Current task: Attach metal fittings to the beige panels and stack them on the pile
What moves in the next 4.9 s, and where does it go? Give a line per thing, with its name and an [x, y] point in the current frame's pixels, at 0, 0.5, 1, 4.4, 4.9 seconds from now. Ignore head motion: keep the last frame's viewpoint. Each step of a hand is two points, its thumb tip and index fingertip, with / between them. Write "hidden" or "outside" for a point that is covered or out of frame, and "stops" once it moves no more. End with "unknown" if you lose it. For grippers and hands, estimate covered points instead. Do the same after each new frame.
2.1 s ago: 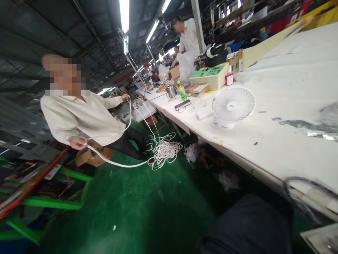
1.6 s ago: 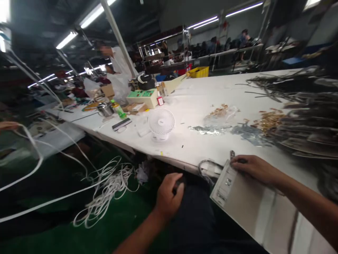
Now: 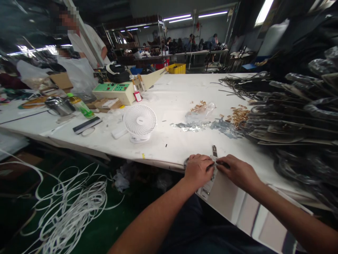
beige panel with metal fittings: [246, 208] [255, 209] [241, 191] [232, 193] [244, 209]
small metal hand tool: [222, 164] [227, 162] [221, 155] [224, 158] [270, 182]
left hand: [214, 167]/[215, 164] [215, 159]/[209, 160] [227, 157]/[211, 155] [214, 161]/[207, 161] [213, 168]/[209, 171]
right hand: [220, 164]/[217, 163] [223, 165]/[217, 161] [223, 160]/[222, 157] [222, 140]/[228, 156] [260, 166]/[261, 179]

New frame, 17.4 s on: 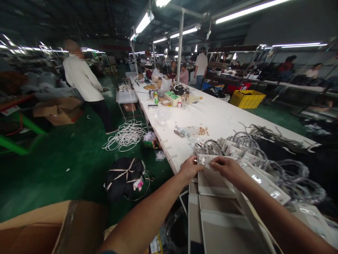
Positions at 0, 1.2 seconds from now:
beige panel with metal fittings: [221, 205] [224, 194]
left hand: [205, 169]/[203, 159] [225, 166]/[223, 167]
right hand: [211, 163]/[213, 167] [228, 173]/[224, 177]

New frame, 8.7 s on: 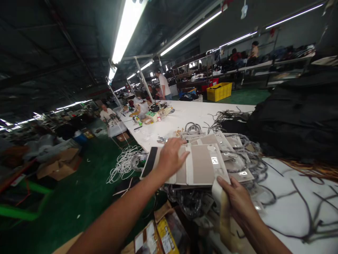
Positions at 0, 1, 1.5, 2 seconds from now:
roll of masking tape: [222, 201] [216, 210] [212, 218] [217, 206]
left hand: [187, 153]/[186, 145] [213, 193]/[208, 187] [212, 196]/[208, 195] [215, 199]/[210, 195]
right hand: [218, 177]/[218, 174] [216, 204]/[215, 207] [214, 218]/[213, 223] [214, 186]/[214, 183]

